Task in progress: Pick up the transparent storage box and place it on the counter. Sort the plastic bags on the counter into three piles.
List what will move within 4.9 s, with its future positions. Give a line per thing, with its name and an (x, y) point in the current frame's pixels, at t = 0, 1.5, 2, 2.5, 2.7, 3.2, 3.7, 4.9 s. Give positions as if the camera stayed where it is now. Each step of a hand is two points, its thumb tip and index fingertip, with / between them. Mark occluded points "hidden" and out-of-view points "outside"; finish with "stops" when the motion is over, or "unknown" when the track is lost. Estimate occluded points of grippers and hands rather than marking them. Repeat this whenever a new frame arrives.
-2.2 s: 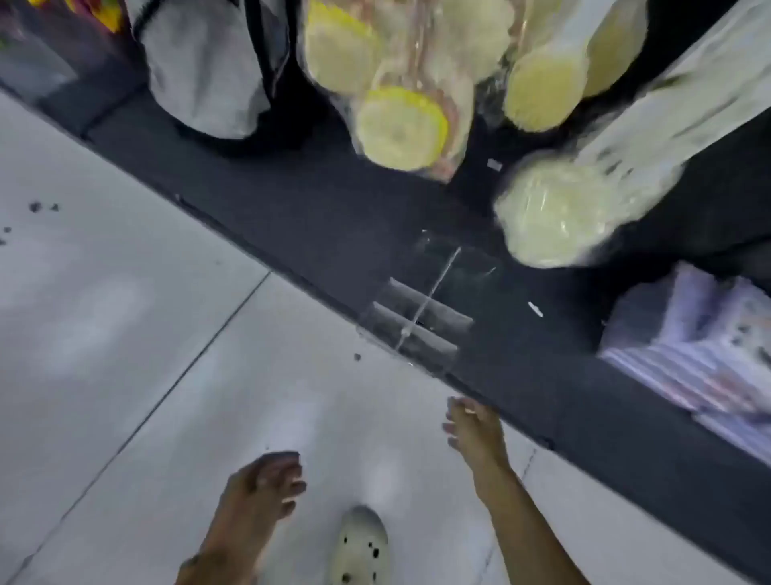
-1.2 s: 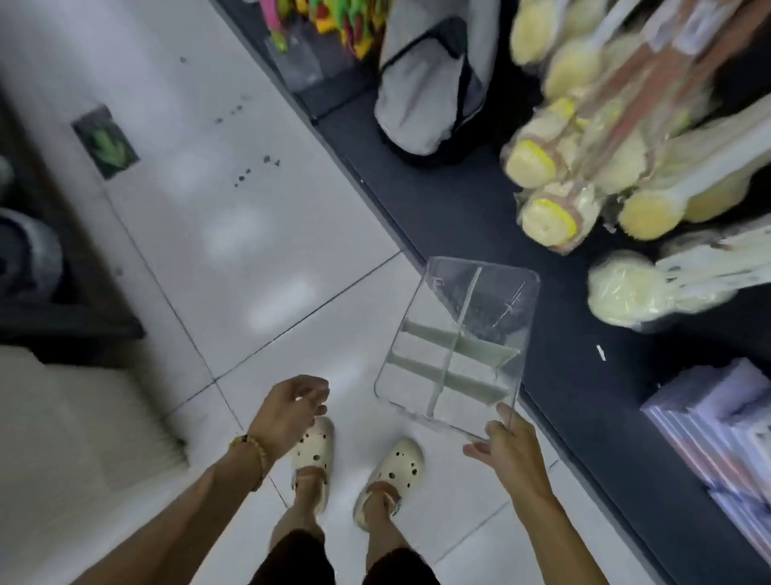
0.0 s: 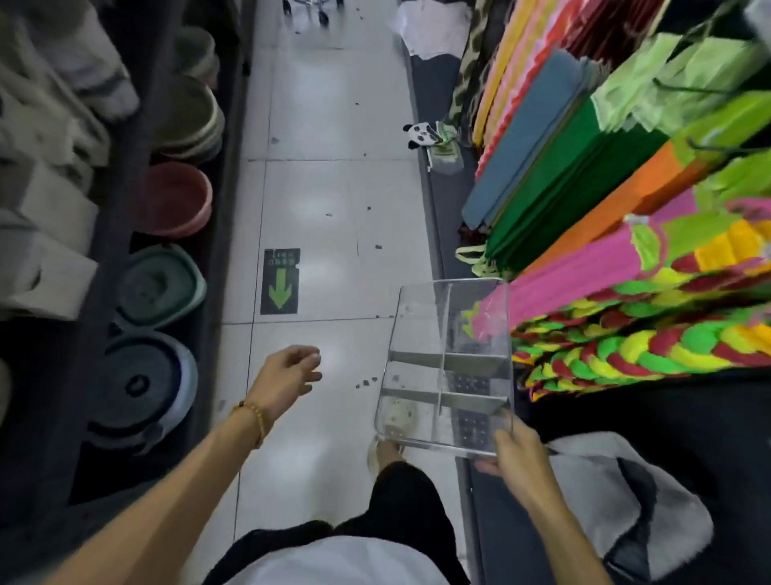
transparent divided storage box: (446, 365) outside outside outside outside outside outside hidden
left hand: (315, 355)/(320, 353) outside outside outside outside outside outside outside/(422, 6)
right hand: (494, 425)/(474, 417) outside outside outside outside outside outside (419, 15)/(431, 19)

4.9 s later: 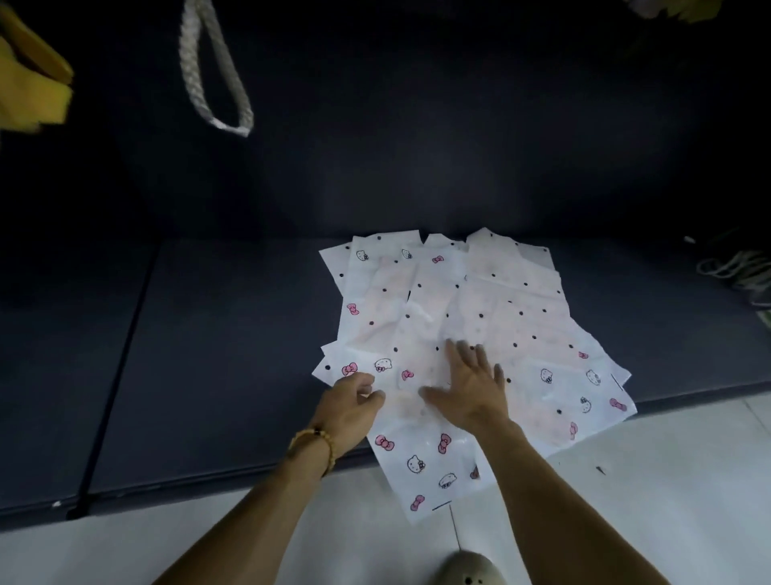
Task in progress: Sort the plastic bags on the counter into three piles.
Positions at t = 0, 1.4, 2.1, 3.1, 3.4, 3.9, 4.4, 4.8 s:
pink polka-dot plastic bags: (404, 320) (394, 444) (237, 417) (152, 408) (135, 395) stops
Hello Kitty plastic bags: hidden (476, 355) (476, 355) (476, 355) (476, 355) (476, 355) (414, 394) (403, 434)
left hand: (380, 388)/(376, 376) (348, 396)/(368, 387) (190, 423)/(194, 362) (176, 498)/(163, 416) (158, 481)/(148, 410) (311, 401)/(316, 395) (362, 381)/(361, 369) (334, 406)/(337, 377)
right hand: (424, 385)/(447, 343) (501, 355)/(491, 355) (231, 424)/(231, 396) (178, 514)/(178, 421) (153, 459)/(159, 392) (438, 413)/(441, 377) (356, 444)/(359, 449) (456, 361)/(480, 357)

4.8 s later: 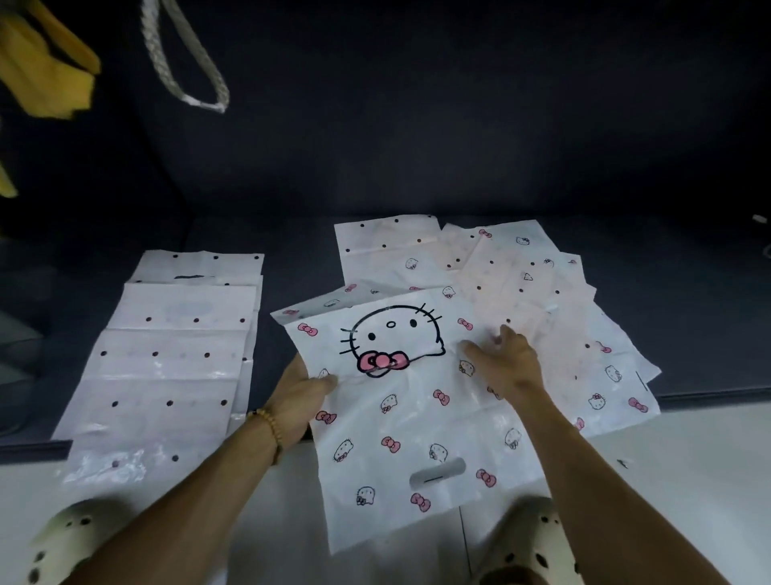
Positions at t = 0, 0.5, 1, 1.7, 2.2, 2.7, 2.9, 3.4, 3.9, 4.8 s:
Hello Kitty plastic bags: (410, 410) (617, 345) (607, 348) stops
pink polka-dot plastic bag: hidden (385, 338) (385, 338) (385, 338) (385, 338) (367, 420) (305, 409) (273, 414) (270, 464) hidden
pink polka-dot plastic bag: (385, 247) (385, 247) (385, 247) (385, 247) (385, 247) (385, 247) (385, 247) (387, 289) (314, 345) (318, 436)
pink polka-dot plastic bag: hidden hidden hidden hidden hidden hidden hidden hidden (449, 357) (476, 344)
left hand: (337, 377)/(339, 350) (518, 328)/(516, 278) (543, 364)/(539, 322) (522, 383)/(519, 337) (350, 371)/(325, 365) (318, 370)/(310, 369) (255, 364)/(251, 371) (205, 376)/(188, 370) (187, 359)/(213, 381) (242, 437)/(248, 412)
right hand: (462, 342)/(491, 339) (663, 321)/(680, 293) (598, 337)/(606, 318) (537, 349)/(544, 319) (429, 372)/(470, 325) (406, 373)/(403, 375) (386, 369)/(414, 315) (384, 359)/(384, 348) (276, 406)/(265, 401) (446, 349)/(445, 348)

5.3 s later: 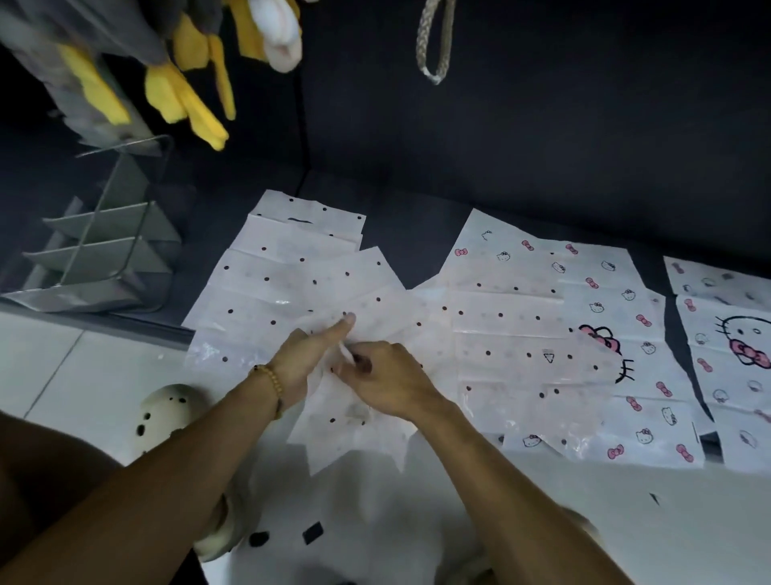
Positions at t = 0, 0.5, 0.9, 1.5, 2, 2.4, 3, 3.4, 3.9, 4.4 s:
pink polka-dot plastic bag: (361, 350) (366, 352) (355, 377) hidden hidden hidden hidden hidden hidden hidden
pink polka-dot plastic bag: (506, 338) (497, 319) (409, 292) (359, 350) (355, 350) hidden hidden hidden hidden hidden
pink polka-dot plastic bag: hidden hidden (543, 367) (543, 367) (525, 344) (358, 384) (304, 337) (265, 253) (253, 268) (221, 257)
left hand: (356, 323)/(362, 336) (323, 349)/(330, 328) (316, 340)/(321, 323) (332, 345)/(334, 326) (317, 348)/(317, 331) (329, 307)/(337, 319) (289, 331)/(298, 310) (246, 276)/(232, 252) (233, 300)/(216, 275) (379, 305)/(387, 300)
right hand: (335, 361)/(352, 379) (470, 360)/(480, 353) (405, 321)/(401, 336) (417, 343)/(413, 324) (484, 356)/(481, 364) (362, 323)/(347, 333) (399, 264)/(370, 288) (343, 245)/(354, 232) (332, 284)/(336, 290) (474, 314)/(484, 307)

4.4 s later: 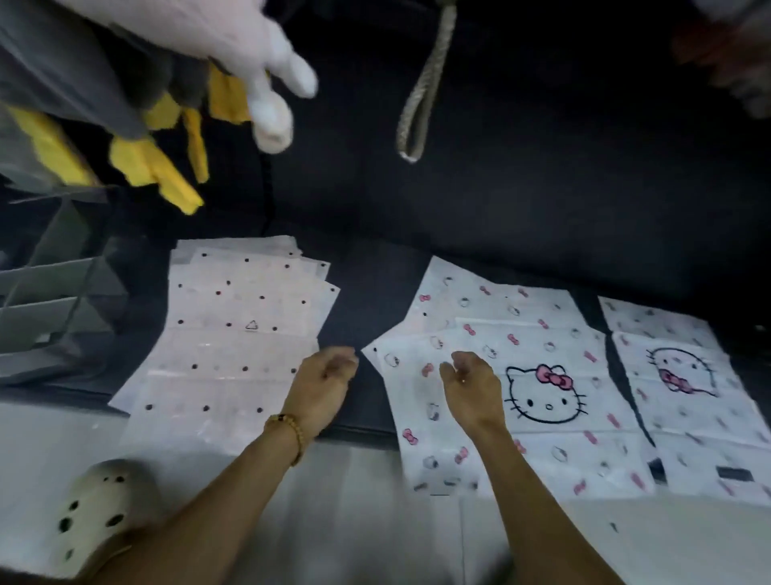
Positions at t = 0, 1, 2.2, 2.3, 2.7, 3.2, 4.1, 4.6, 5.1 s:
Hello Kitty plastic bag: (548, 398) (399, 406) (315, 391) (322, 387) (399, 305) hidden hidden hidden hidden
Hello Kitty plastic bag: (422, 404) (422, 404) (476, 379) (432, 366) (338, 378) (321, 397) hidden hidden hidden
Hello Kitty plastic bag: hidden hidden hidden (519, 420) (519, 420) (512, 398) (342, 405) (348, 417) (538, 385)
left hand: (351, 360)/(360, 354) (353, 374)/(361, 368) (238, 371)/(238, 371) (249, 364)/(244, 356) (283, 379)/(278, 367) (243, 356)/(244, 369) (278, 401)/(281, 372) (287, 414)/(298, 377) (492, 356)/(495, 331)
right hand: (444, 362)/(452, 354) (444, 412)/(444, 424) (459, 347)/(448, 353) (420, 341)/(418, 356) (343, 397)/(335, 382) (449, 381)/(454, 377) (382, 381)/(398, 362) (399, 391)/(417, 395) (605, 391)/(605, 373)

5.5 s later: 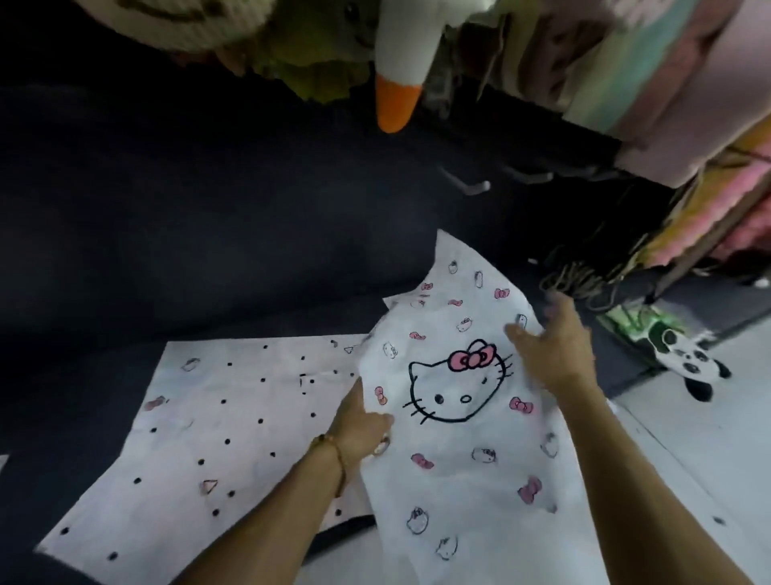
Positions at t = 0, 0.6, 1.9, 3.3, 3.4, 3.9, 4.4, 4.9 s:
Hello Kitty plastic bag: (458, 392) (473, 360) stops
small pink polka-dot plastic bag: hidden (172, 495) outside outside outside outside hidden hidden
small pink polka-dot plastic bag: hidden hidden (260, 490) (103, 554) (117, 553) (137, 553) hidden hidden
small pink polka-dot plastic bag: (352, 410) (352, 410) (352, 410) (352, 410) (352, 410) (303, 430) outside outside
small pink polka-dot plastic bag: hidden hidden hidden hidden hidden hidden (146, 478) (127, 534)
left hand: (390, 417)/(397, 384) (320, 433)/(322, 404) outside/(107, 571) (46, 557)/(84, 551) outside/(78, 568) outside/(93, 562) outside outside
right hand: (512, 323)/(543, 297) (416, 406)/(427, 391) (260, 523)/(256, 504) (79, 546)/(81, 583) (158, 492)/(156, 499) (287, 473)/(287, 466) (93, 562)/(109, 536) (143, 557)/(127, 583)

